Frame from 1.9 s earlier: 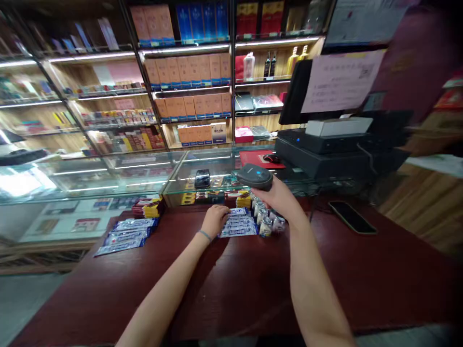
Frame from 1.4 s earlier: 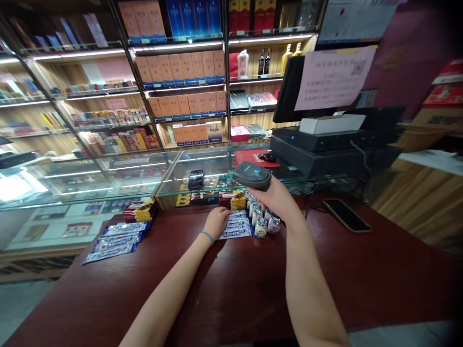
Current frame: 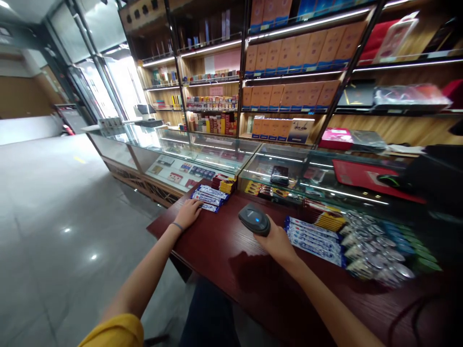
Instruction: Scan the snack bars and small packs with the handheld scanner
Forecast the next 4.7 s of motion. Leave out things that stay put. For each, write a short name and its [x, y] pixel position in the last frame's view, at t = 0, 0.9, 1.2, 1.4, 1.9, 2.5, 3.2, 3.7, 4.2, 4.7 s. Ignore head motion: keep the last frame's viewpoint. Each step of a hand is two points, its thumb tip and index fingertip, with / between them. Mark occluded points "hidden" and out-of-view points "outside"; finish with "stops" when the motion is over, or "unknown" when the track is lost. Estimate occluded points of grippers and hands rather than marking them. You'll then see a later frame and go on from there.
dark gray handheld barcode scanner: [255, 220] [284, 206] [287, 205] [302, 200] [390, 198] [413, 198] [310, 196] [259, 214] [260, 215] [274, 208]
blue and white snack bar: [205, 206] [255, 196] [256, 197] [260, 199] [339, 230] [350, 233] hidden hidden hidden hidden
blue and white snack bar: hidden [208, 199] [208, 199] [208, 199] [208, 199] [208, 199] [208, 199] [208, 199] [214, 200] [247, 200]
left hand: [201, 208]/[204, 205] [250, 195]/[254, 197] [249, 197]/[253, 199] [253, 200]/[256, 199] [301, 228]/[305, 226] [311, 234]/[319, 233] [232, 201]/[235, 196] [206, 204]/[210, 198] [212, 204]/[212, 205] [246, 195]/[249, 197]
right hand: [254, 231]/[254, 220] [283, 218]/[286, 202] [287, 218]/[288, 204] [299, 213]/[304, 197] [375, 209]/[376, 201] [396, 210]/[397, 202] [302, 207]/[303, 206] [260, 226]/[259, 215] [261, 227]/[260, 211] [273, 221]/[275, 207]

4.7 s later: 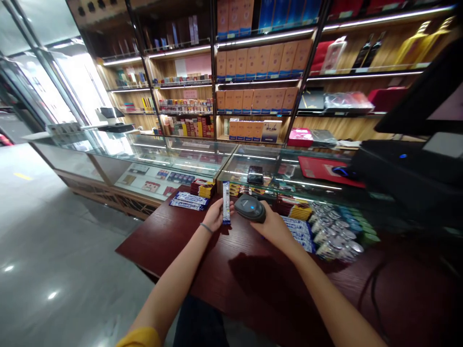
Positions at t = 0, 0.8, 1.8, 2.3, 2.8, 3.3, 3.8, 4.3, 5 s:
dark gray handheld barcode scanner: [250, 208] [278, 195] [364, 191] [342, 188] [280, 192] [244, 214] [246, 213] [241, 216] [265, 200]
blue and white snack bar: [226, 203] [234, 204] [292, 220] [292, 220] hidden hidden hidden hidden hidden
blue and white snack bar: hidden hidden hidden hidden hidden [197, 201] [198, 196] [208, 203] [217, 201]
left hand: [225, 198]/[228, 199] [234, 205]/[234, 199] [287, 232]/[291, 232] [276, 223]/[280, 218] [215, 204]/[221, 199] [191, 204]/[197, 195] [192, 202]/[198, 195] [207, 202]/[209, 199] [219, 203]/[219, 199]
right hand: [250, 221]/[252, 207] [277, 207]/[279, 194] [352, 203]/[358, 200] [330, 200]/[336, 200] [274, 203]/[278, 194] [243, 225]/[245, 214] [245, 224]/[247, 213] [241, 227]/[243, 210] [264, 213]/[267, 198]

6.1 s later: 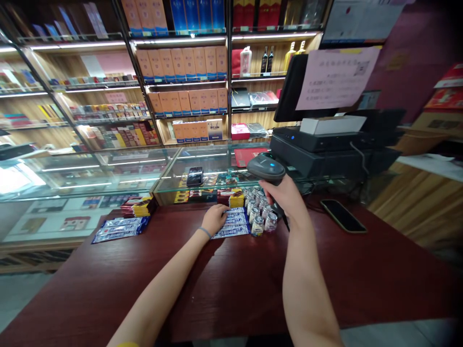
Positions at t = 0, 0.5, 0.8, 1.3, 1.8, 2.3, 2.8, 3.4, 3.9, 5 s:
dark gray handheld barcode scanner: [266, 169] [255, 172] [225, 179] [183, 214] [177, 226] [186, 211] [187, 213] [197, 200] [228, 181] [241, 175]
blue and white snack bar: hidden hidden hidden [125, 224] [125, 223] [137, 207] [158, 210] [161, 205] [210, 209] [225, 211]
left hand: [226, 213]/[231, 210] [215, 209]/[218, 206] [170, 212]/[173, 206] [114, 234]/[120, 226] [116, 236]/[126, 228] [139, 215]/[141, 213] [160, 214]/[163, 212] [158, 212]/[163, 206] [202, 217]/[204, 209] [204, 213]/[209, 205]
right hand: [259, 181]/[265, 181] [248, 183]/[253, 184] [217, 193]/[223, 189] [182, 227]/[184, 210] [179, 238]/[179, 222] [184, 225]/[187, 207] [191, 226]/[192, 213] [198, 213]/[200, 198] [227, 193]/[231, 176] [234, 187]/[238, 183]

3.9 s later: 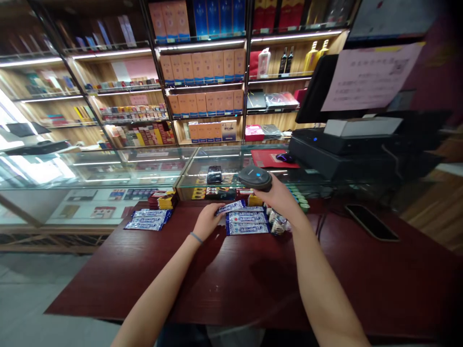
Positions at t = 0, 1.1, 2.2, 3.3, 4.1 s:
dark gray handheld barcode scanner: [254, 178] [269, 173] [203, 215] [197, 225] [231, 190]
blue and white snack bar: [231, 206] [245, 209] [245, 209] [245, 209] hidden
blue and white snack bar: [143, 227] [143, 227] [146, 228] [152, 223] [196, 198]
left hand: [224, 213]/[225, 205] [225, 209]/[230, 202] [143, 230]/[148, 224] [153, 221]/[158, 221] [195, 206]/[195, 198]
right hand: [253, 190]/[256, 174] [261, 184]/[264, 181] [204, 228]/[202, 212] [199, 238]/[199, 226] [232, 202]/[232, 189]

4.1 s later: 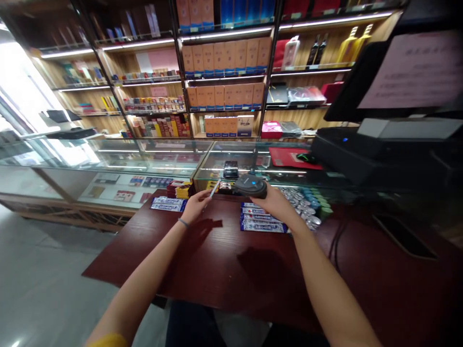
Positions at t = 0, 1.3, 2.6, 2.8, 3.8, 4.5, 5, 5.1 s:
dark gray handheld barcode scanner: [250, 186] [297, 173] [221, 205] [224, 203] [222, 204] [279, 176] [302, 173] [302, 173]
blue and white snack bar: [213, 191] [267, 206] hidden hidden hidden hidden hidden hidden
blue and white snack bar: hidden hidden [175, 202] [176, 195] [189, 203] [240, 199] [262, 207] [262, 207]
left hand: [212, 198]/[212, 191] [254, 204]/[258, 200] [168, 206]/[174, 201] [176, 199]/[178, 196] [187, 204]/[189, 201] [234, 205]/[238, 196] [259, 217]/[266, 213] [258, 217]/[267, 213]
right hand: [251, 198]/[251, 185] [289, 184]/[292, 184] [221, 217]/[220, 201] [222, 214]/[223, 201] [225, 216]/[225, 203] [274, 188]/[276, 173] [296, 184]/[296, 179] [295, 184]/[296, 178]

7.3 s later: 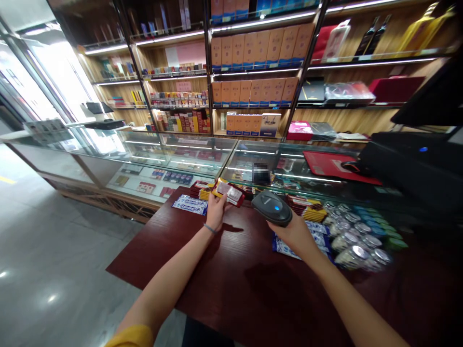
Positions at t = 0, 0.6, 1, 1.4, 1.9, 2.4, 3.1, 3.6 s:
dark gray handheld barcode scanner: [271, 208] [268, 210] [300, 198] [367, 193] [423, 194] [418, 194] [312, 204] [269, 209]
yellow and dark red snack pack: [229, 193] [232, 194] [247, 194] [286, 189] [322, 204] [322, 203] hidden hidden
left hand: [226, 194]/[221, 191] [232, 199]/[225, 192] [242, 198]/[237, 193] [278, 195]/[277, 191] [320, 210]/[328, 211] [323, 215]/[330, 210] [218, 189]/[222, 183] [207, 196]/[213, 189]
right hand: [268, 221]/[269, 206] [270, 225]/[269, 211] [300, 212]/[301, 197] [361, 207]/[358, 197] [401, 208]/[410, 211] [401, 206]/[408, 208] unknown

